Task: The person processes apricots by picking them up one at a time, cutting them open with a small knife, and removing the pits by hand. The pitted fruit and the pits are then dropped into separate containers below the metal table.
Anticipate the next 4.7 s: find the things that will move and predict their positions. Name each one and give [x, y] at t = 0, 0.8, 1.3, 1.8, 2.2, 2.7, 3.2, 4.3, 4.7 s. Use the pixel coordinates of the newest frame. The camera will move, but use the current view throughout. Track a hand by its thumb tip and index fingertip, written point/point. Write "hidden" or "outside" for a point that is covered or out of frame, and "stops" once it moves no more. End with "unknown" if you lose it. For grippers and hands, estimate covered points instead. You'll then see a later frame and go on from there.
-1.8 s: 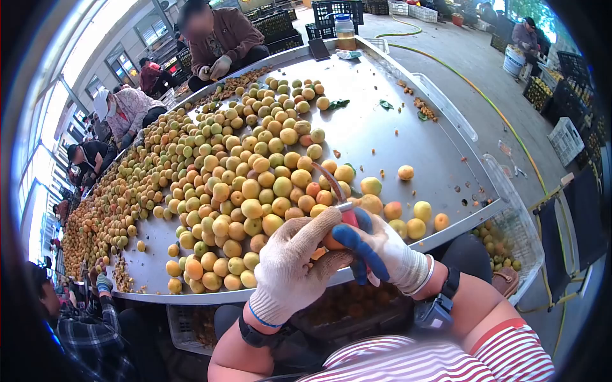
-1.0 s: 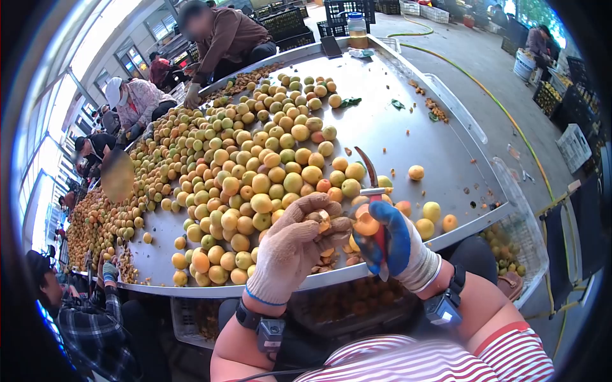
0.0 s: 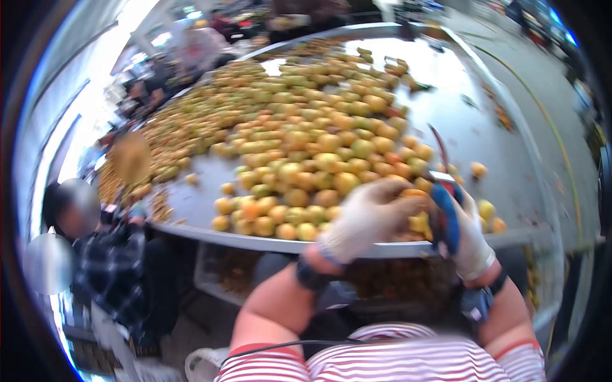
red-handled curved knife: [444, 179] [471, 162] [457, 186] [454, 196] [442, 196] [445, 187] [450, 189] [410, 224] [417, 227]
yellow-orange apricot: hidden [408, 201] [426, 191] [422, 194] [423, 199] [418, 196] [416, 184] [402, 186] [401, 186]
left hand: [424, 200]/[422, 202] [406, 213]/[411, 189] [414, 196]/[432, 171] [422, 197]/[428, 178] [429, 210]/[425, 178] [416, 193]/[422, 185] [418, 205]/[420, 157] [397, 190]/[403, 175] [420, 220]/[399, 151]
right hand: [439, 188]/[430, 186] [463, 172]/[453, 160] [455, 199]/[441, 201] [452, 205]/[438, 211] [438, 205]/[425, 206] [458, 185]/[447, 221] [446, 202]/[437, 197] [410, 236]/[415, 216] [414, 238]/[419, 216]

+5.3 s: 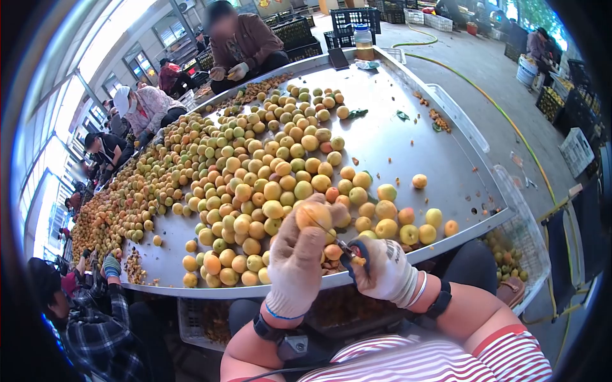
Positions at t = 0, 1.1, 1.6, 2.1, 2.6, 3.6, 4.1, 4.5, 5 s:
red-handled curved knife: [344, 247] [380, 217] [363, 239] [388, 215] [353, 295] [467, 215] [435, 183] stops
yellow-orange apricot: [314, 218] [358, 244] [351, 242] [334, 231] [337, 224] [382, 249] [378, 248] [376, 243] hidden
left hand: [314, 229]/[318, 199] [375, 255]/[360, 223] [343, 231]/[354, 232] [315, 214]/[349, 214] [335, 224]/[339, 205] [383, 260]/[387, 236] [375, 257]/[381, 241] [380, 257]/[381, 233] [364, 230]/[371, 226]
right hand: [350, 260]/[352, 244] [360, 231]/[365, 228] [351, 248]/[358, 233] [369, 230]/[365, 233] [357, 311]/[359, 301] [419, 212]/[411, 217] [408, 207]/[398, 198] [406, 194]/[398, 179] [427, 165]/[428, 197]

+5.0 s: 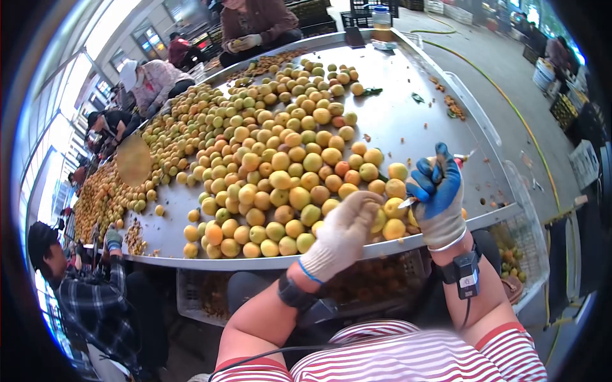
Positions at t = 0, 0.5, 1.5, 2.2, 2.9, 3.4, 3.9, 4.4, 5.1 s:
red-handled curved knife: [453, 162] [439, 154] [394, 176] [382, 205] [389, 189] [367, 217] [356, 224] [364, 221] [360, 222]
large green-yellow apricot: [377, 221] [377, 221] [363, 205] [358, 209] [353, 196] [338, 186] [338, 189] [345, 188] [347, 194]
left hand: [375, 206]/[382, 202] [364, 225]/[362, 225] [366, 222]/[371, 178] [371, 225]/[361, 189] [359, 209]/[360, 178] [348, 214]/[337, 155] [316, 188]/[347, 167] [355, 209]/[347, 164] [329, 176]/[356, 172]
right hand: [444, 145]/[442, 177] [418, 151]/[411, 162] [403, 189]/[389, 179] [385, 218]/[377, 214] [404, 184]/[390, 231] [373, 230]/[371, 224] [356, 235]/[362, 216] [373, 230]/[371, 220] [367, 230]/[367, 217]

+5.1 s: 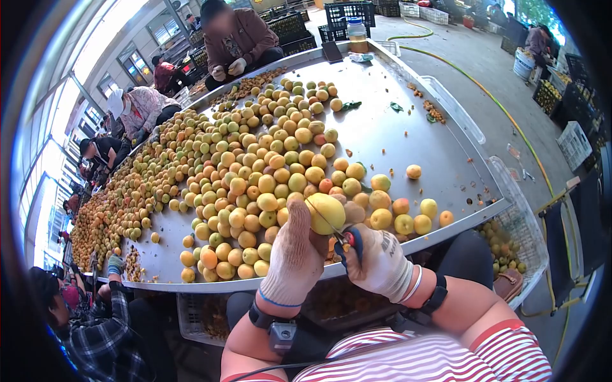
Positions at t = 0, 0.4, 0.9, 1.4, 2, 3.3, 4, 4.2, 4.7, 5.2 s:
red-handled curved knife: [340, 238] [338, 237] [336, 237] [342, 236] [347, 238] [385, 201] [378, 202] [383, 202] [373, 217] [367, 227]
large green-yellow apricot: [324, 214] [317, 209] [311, 209] [320, 212] [325, 213] [354, 231] [350, 226] [353, 226] hidden hidden
left hand: [304, 199]/[333, 191] [294, 208]/[332, 198] [303, 210]/[321, 199] [331, 221]/[322, 196] [344, 225]/[321, 194] [358, 231]/[355, 220] [352, 220]/[346, 214] [348, 221]/[349, 219] [347, 224]/[351, 228] [354, 231]/[359, 240]
right hand: [348, 245]/[347, 232] [340, 245]/[345, 232] [338, 247]/[340, 236] [345, 240]/[346, 229] [349, 240]/[353, 235] [356, 213]/[359, 213] [358, 206]/[355, 208] [355, 212]/[356, 208] [356, 225]/[363, 218] [358, 236]/[364, 231]

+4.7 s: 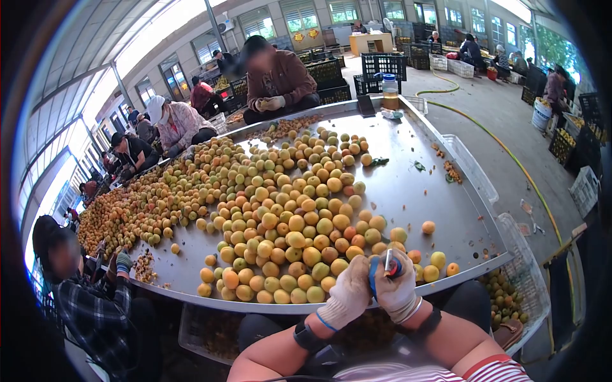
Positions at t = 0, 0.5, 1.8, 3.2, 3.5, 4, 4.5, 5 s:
red-handled curved knife: [389, 262] [384, 268] [390, 302] [437, 271] [437, 256] [392, 269] [386, 258] [398, 253]
large green-yellow apricot: hidden hidden [380, 315] [398, 298] [381, 295] [365, 291] [369, 279] [369, 274]
left hand: [367, 265]/[370, 269] [372, 272]/[375, 280] [381, 286]/[378, 313] [384, 279]/[407, 312] [386, 304]/[378, 282] [372, 308]/[361, 269] [376, 299]/[367, 258] [375, 292]/[373, 254]
right hand: [375, 267]/[381, 262] [376, 275]/[381, 271] [387, 307]/[392, 298] [409, 274]/[403, 273] [409, 257]/[400, 258] [377, 281]/[367, 276] [380, 267]/[366, 270] [379, 275]/[370, 262]

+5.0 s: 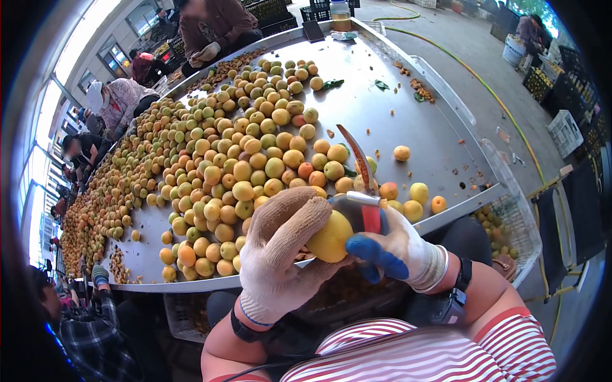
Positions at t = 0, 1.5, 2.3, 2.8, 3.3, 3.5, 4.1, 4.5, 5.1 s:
red-handled curved knife: [368, 198] [352, 199] [360, 183] [354, 196] [344, 250] [341, 251] [330, 245] [335, 237] [332, 240]
large green-yellow apricot: [329, 236] [332, 240] [335, 221] [314, 231] [300, 233] [297, 231] [293, 225] [306, 216] [306, 218]
left hand: [344, 256]/[328, 205] [333, 256]/[312, 203] [351, 245]/[327, 194] [335, 270]/[305, 190] [333, 269]/[287, 198] [332, 264]/[283, 196] [318, 255]/[288, 193] [319, 241]/[306, 190] [300, 228]/[305, 196]
right hand: [342, 239]/[329, 213] [347, 206]/[340, 202] [354, 196]/[346, 195] [350, 218]/[340, 201] [353, 266]/[341, 246] [349, 266]/[341, 247] [332, 257]/[332, 236] [338, 246]/[334, 232] [337, 247]/[334, 234]

